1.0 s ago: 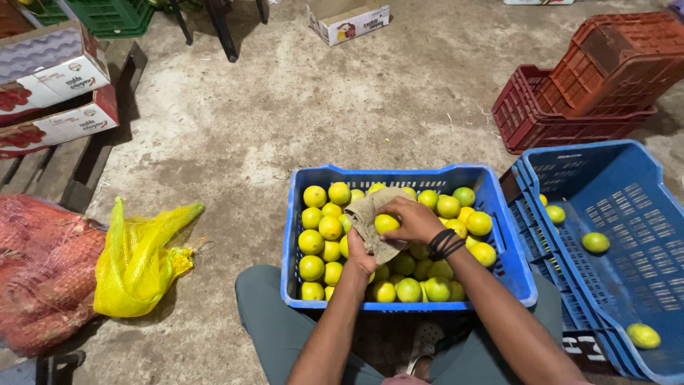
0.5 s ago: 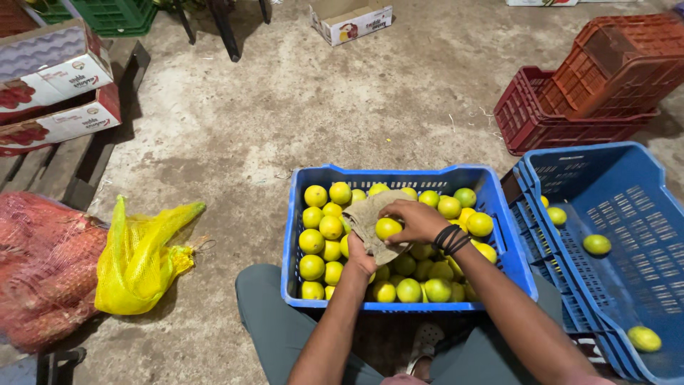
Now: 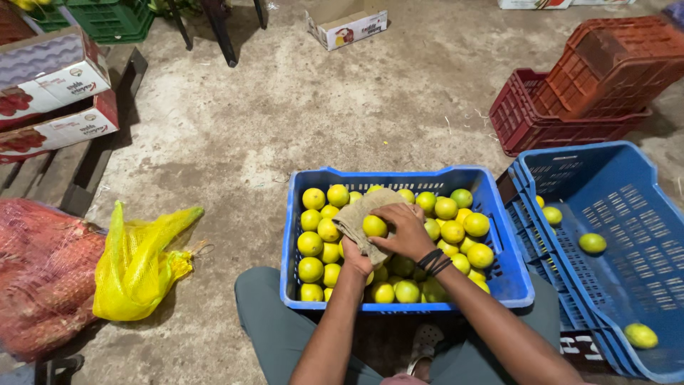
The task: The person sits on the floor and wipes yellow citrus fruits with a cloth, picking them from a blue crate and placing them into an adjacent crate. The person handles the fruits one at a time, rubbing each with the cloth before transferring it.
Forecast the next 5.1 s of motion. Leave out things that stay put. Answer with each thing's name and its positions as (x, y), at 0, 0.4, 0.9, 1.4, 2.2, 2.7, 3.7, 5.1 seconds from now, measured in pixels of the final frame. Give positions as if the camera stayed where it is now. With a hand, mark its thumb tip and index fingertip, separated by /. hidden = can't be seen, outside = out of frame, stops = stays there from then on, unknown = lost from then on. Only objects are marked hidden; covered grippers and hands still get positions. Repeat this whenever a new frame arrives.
yellow citrus fruit: (375, 226) (383, 224) (385, 226) (384, 228) (386, 219) (390, 214) (384, 219) (396, 219)
left hand: (353, 217)/(372, 206) (357, 220)/(376, 210) (363, 218)/(384, 212) (365, 218)/(386, 213) (367, 220)/(387, 214) (369, 221)/(388, 217) (362, 220)/(380, 211) (361, 220)/(379, 212)
right hand: (373, 241)/(374, 214) (380, 240)/(382, 215) (381, 238)/(381, 211) (382, 239)/(379, 217) (386, 237)/(380, 209) (384, 229)/(387, 203) (386, 233)/(376, 207) (395, 238)/(381, 219)

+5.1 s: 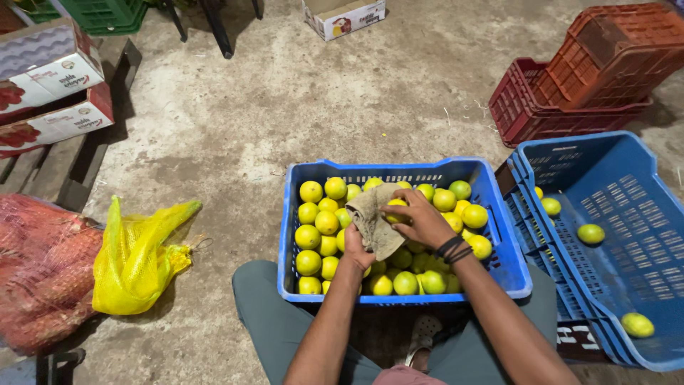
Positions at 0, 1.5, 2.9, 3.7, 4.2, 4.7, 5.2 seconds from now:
yellow citrus fruit: (397, 211) (424, 196) (383, 212) (382, 206) (381, 208) (382, 216) (384, 218)
left hand: (362, 211)/(379, 203) (345, 206)/(369, 193) (360, 207)/(378, 198) (348, 209)/(368, 196) (347, 209)/(367, 196) (356, 209)/(374, 198) (357, 209)/(377, 199)
right hand: (395, 230)/(382, 210) (412, 204)/(413, 186) (378, 223)/(383, 198) (380, 207)/(386, 194) (382, 224)/(383, 196) (384, 230)/(376, 204) (385, 231)/(379, 204)

